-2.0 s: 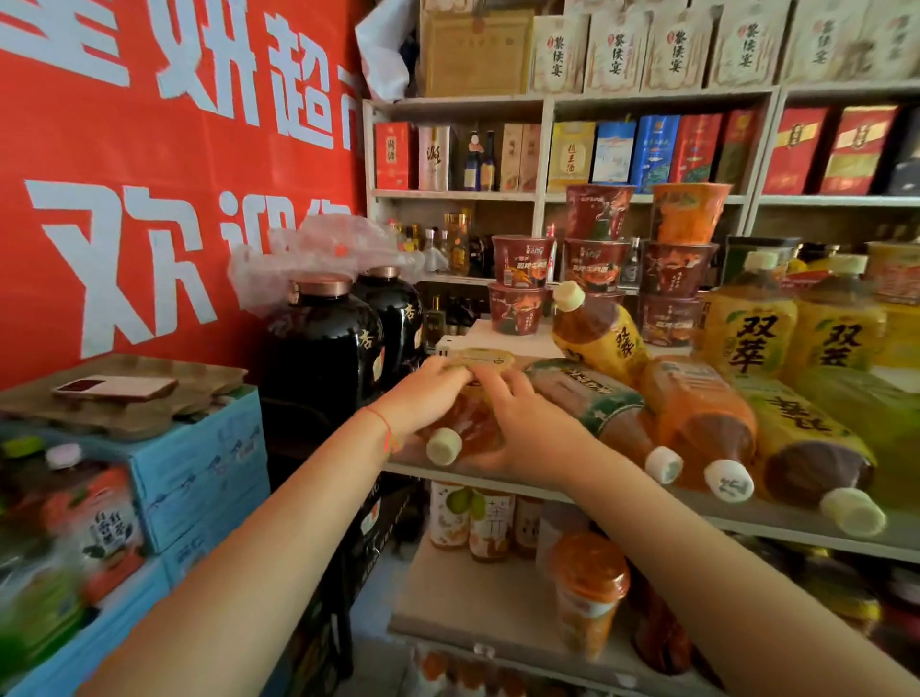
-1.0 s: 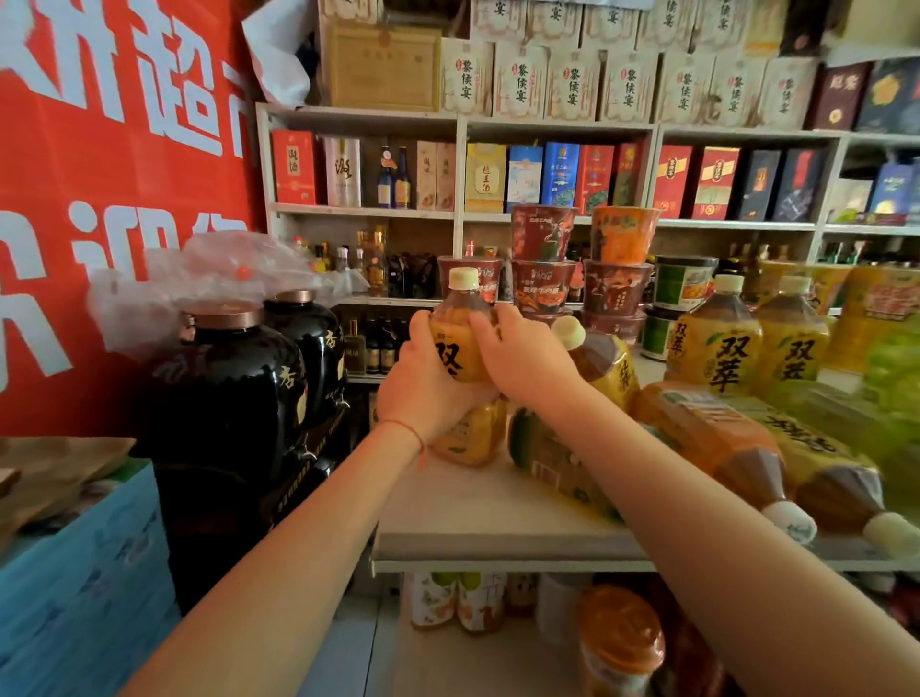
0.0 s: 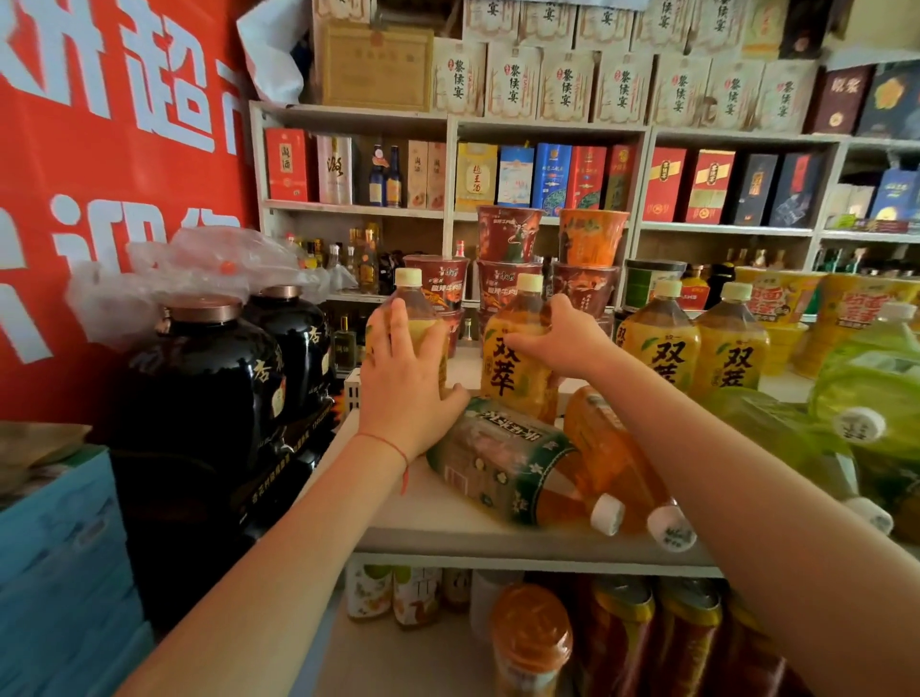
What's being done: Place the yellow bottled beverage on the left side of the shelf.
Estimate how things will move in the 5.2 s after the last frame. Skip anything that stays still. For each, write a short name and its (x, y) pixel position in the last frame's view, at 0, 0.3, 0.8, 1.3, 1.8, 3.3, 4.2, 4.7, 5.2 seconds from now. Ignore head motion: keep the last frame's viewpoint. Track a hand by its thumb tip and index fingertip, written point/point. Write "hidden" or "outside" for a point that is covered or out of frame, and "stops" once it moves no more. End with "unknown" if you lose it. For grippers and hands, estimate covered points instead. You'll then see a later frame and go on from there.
dark green-label tea bottle: (515, 467) (527, 471) (529, 475) (491, 471) (406, 418) (378, 409) stops
orange drink bottle: (618, 453) (618, 453) (618, 453) (618, 453) (618, 453) (633, 447) (482, 394) stops
yellow-label tea bottle: (729, 474) (729, 474) (729, 474) (729, 474) (729, 474) (729, 474) (729, 474) (761, 495) (796, 430)
left hand: (459, 384)/(440, 328) (557, 446)/(531, 386) (561, 543)/(561, 434) (536, 532)/(555, 432) (433, 377)/(406, 340) (632, 515)/(631, 395) (614, 423)/(603, 370) (811, 556)/(751, 452) (839, 426)/(753, 387)
right hand: (506, 334)/(544, 308) (526, 321)/(554, 299) (545, 408)/(537, 404) (560, 496)/(546, 436) (429, 390)/(462, 340) (685, 433)/(657, 394) (602, 359)/(579, 366) (742, 423)/(697, 420) (775, 433)/(733, 365)

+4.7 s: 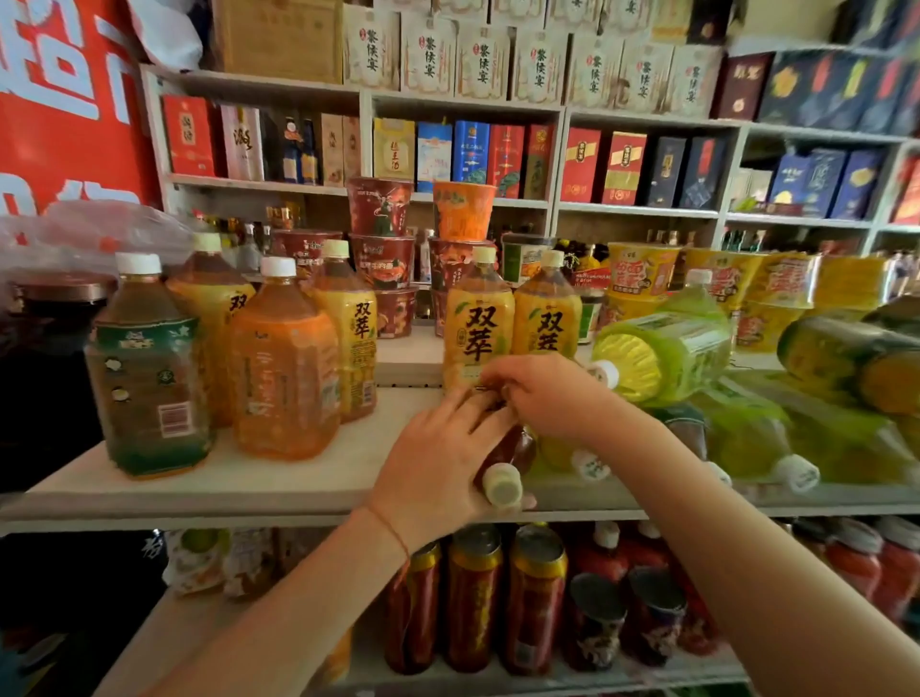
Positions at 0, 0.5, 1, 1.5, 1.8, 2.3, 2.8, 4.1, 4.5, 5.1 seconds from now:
yellow-label tea bottle: (503, 443) (506, 377) (449, 360) (414, 346) (424, 343) (429, 296) stops
lime green drink bottle: (661, 355) (661, 355) (661, 355) (661, 355) (661, 355) (631, 353) (604, 341) (405, 392) (390, 382) (390, 382)
lime green drink bottle: (575, 456) (575, 456) (575, 456) (575, 456) (575, 456) (575, 456) (575, 456) (575, 456) (555, 428) (568, 400)
left hand: (540, 496)/(516, 405) (540, 372)/(504, 342) (446, 278)/(431, 225) (383, 347)/(406, 274) (405, 328)/(420, 277) (634, 380)/(608, 350) (642, 301)/(618, 315) (418, 291)/(398, 272) (494, 339)/(506, 318) (589, 463)/(548, 342)
right hand: (511, 378)/(481, 378) (519, 384)/(487, 321) (426, 369)/(459, 308) (430, 326)/(458, 299) (449, 317)/(460, 296) (622, 380)/(609, 322) (609, 396)/(646, 288) (365, 374)/(418, 302) (498, 479)/(502, 363) (558, 409)/(555, 357)

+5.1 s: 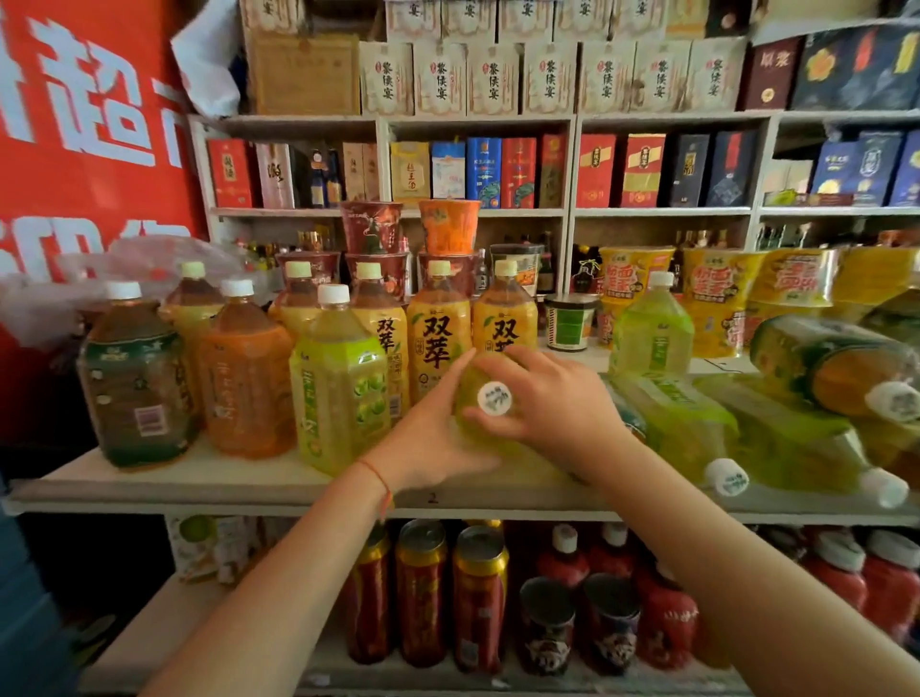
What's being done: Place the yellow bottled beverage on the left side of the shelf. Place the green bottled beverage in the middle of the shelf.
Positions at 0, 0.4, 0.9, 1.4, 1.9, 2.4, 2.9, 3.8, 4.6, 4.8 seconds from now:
lime green drink bottle: (496, 402) (470, 383) (433, 375) stops
dark green-label tea bottle: (621, 424) (621, 424) (621, 424) (608, 439) (634, 396) (556, 395) (529, 374) (523, 363) stops
lime green drink bottle: (683, 428) (683, 428) (683, 428) (683, 428) (683, 428) (683, 428) (683, 428) (686, 434) (602, 369) (590, 366)
left hand: (507, 463)/(478, 347) (519, 395)/(443, 305) (504, 395)/(524, 326) (614, 498)/(598, 389) (650, 395)/(650, 355) (585, 319)/(572, 287) (538, 337)/(539, 321) (669, 371)/(678, 383) (558, 379)/(546, 329) (555, 376)/(548, 328)
right hand: (459, 409)/(477, 361) (441, 286)/(452, 319) (522, 364)/(512, 340) (609, 522)/(599, 383) (637, 389)/(597, 334) (545, 389)/(560, 324) (535, 395)/(545, 341) (692, 487)/(660, 386) (590, 291)/(592, 313) (577, 288)/(580, 309)

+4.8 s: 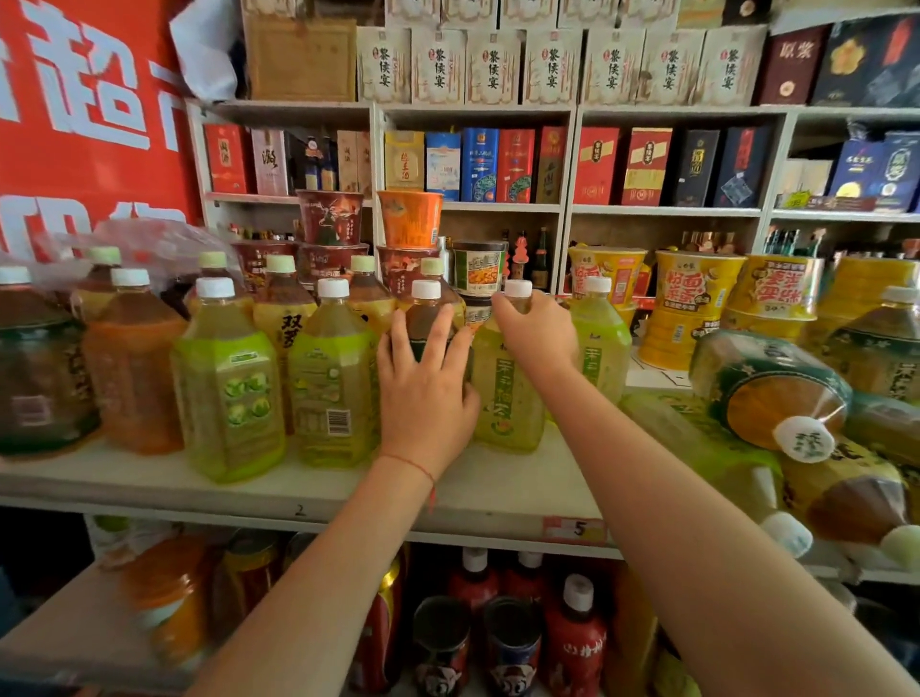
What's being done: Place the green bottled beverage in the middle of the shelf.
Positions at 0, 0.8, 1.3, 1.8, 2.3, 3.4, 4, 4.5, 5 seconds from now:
lime green drink bottle: (510, 377) (534, 358) stops
dark green-label tea bottle: (770, 392) (758, 404) (753, 374) (551, 414) (543, 408) stops
lime green drink bottle: (704, 460) (704, 460) (704, 460) (704, 460) (704, 460) (721, 418) (668, 390) (668, 382) (668, 382)
yellow-label tea bottle: (851, 496) (851, 496) (851, 496) (851, 496) (851, 496) (851, 496) (851, 496) (857, 474) (864, 403)
left hand: (464, 387)/(462, 334) (860, 439)/(774, 352) (846, 343)/(807, 307) (614, 305)/(587, 329) (558, 310)/(536, 309) (702, 352)/(708, 354) (693, 411)/(672, 341) outside/(808, 421) (867, 324)/(778, 323)
right hand: (499, 292)/(506, 314) (830, 357)/(784, 350) (767, 445)/(804, 316) (539, 429)/(593, 336) (551, 402)/(580, 340) (736, 356)/(705, 372) (697, 330)/(677, 319) (837, 451)/(828, 419) (852, 401)/(843, 350)

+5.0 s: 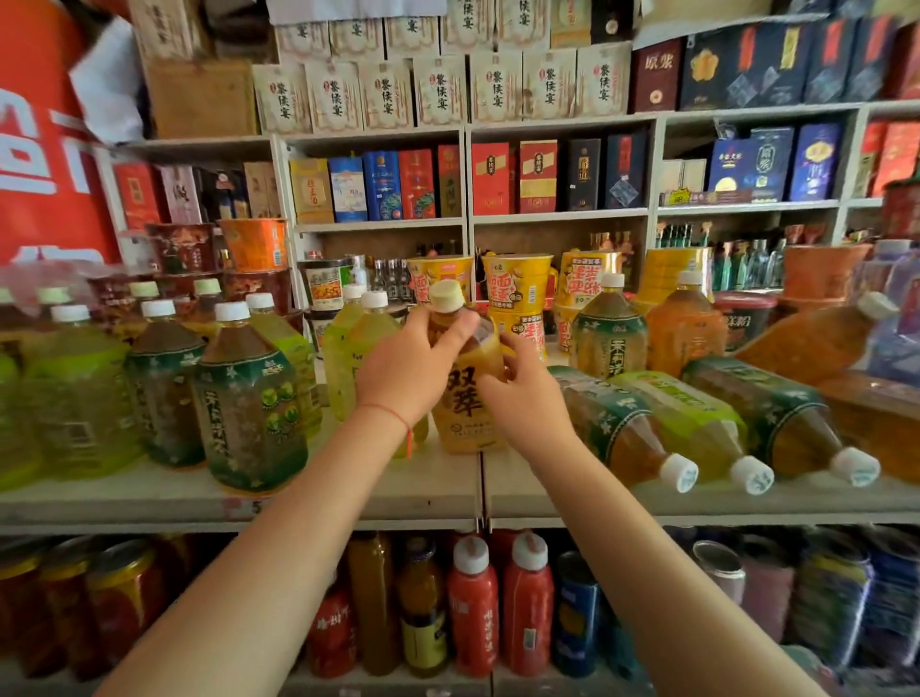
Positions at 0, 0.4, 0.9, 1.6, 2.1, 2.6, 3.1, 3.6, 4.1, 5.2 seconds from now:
yellow-label tea bottle: (463, 374) (473, 369) (492, 341) (492, 341) (492, 341) (483, 349) (472, 359) (461, 363) stops
dark green-label tea bottle: (611, 421) (611, 421) (582, 434) (570, 438) (583, 428) (550, 393) (545, 360) (550, 331) stops
lime green drink bottle: (690, 421) (690, 421) (690, 421) (690, 421) (690, 421) (690, 421) (690, 421) (690, 421) (669, 420) (587, 386)
left hand: (471, 307)/(445, 313) (492, 358)/(442, 306) (550, 377)/(557, 352) (608, 523)/(530, 388) (543, 361)/(577, 349) (451, 324)/(461, 298) (507, 359)/(490, 305) (569, 378)/(554, 334) (760, 496)/(677, 382) (636, 330)/(579, 318)
right hand: (485, 374)/(498, 331) (490, 376)/(496, 339) (550, 408)/(571, 356) (602, 446)/(552, 379) (576, 459)/(530, 358) (534, 436)/(533, 359) (514, 351)/(576, 336) (580, 351)/(593, 346) (688, 393)/(677, 391) (567, 385)/(612, 354)

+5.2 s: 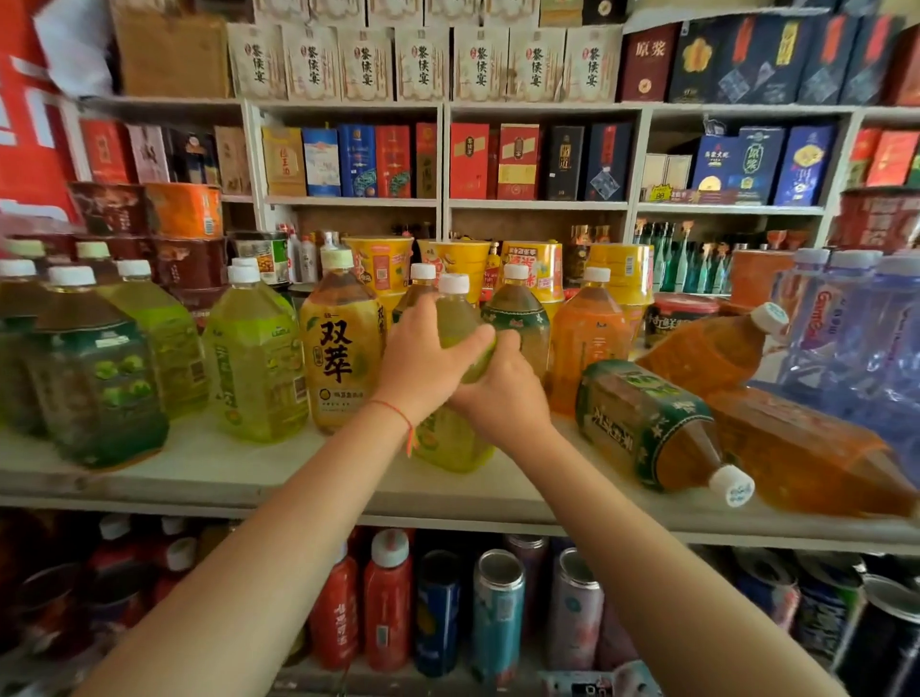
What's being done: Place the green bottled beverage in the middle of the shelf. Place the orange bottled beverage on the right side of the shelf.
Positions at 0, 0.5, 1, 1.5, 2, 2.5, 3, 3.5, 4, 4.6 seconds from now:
dark green-label tea bottle: (654, 428) (661, 434) (660, 424) (610, 389) (566, 373) stops
orange drink bottle: (707, 354) (707, 354) (707, 354) (707, 354) (749, 371) (812, 353) outside stops
orange drink bottle: (805, 450) (805, 450) (805, 450) (805, 450) (805, 450) (805, 450) (805, 450) (702, 454) (686, 453) (719, 395)
left hand: (498, 324)/(457, 308) (691, 451)/(666, 390) (757, 493)/(719, 404) (663, 281)/(616, 328) (668, 321)/(677, 282) (742, 362)/(700, 312) (700, 366)/(692, 343) (714, 393)/(704, 387) (697, 384)/(704, 400) (705, 358)/(699, 343)
right hand: (428, 378)/(484, 349) (663, 373)/(644, 354) (758, 361)/(671, 384) (626, 403)/(627, 348) (697, 325)/(685, 306) (717, 302)/(734, 300) (704, 350)/(700, 360) (749, 401)/(716, 408) (733, 496)/(693, 399) (701, 424)/(758, 349)

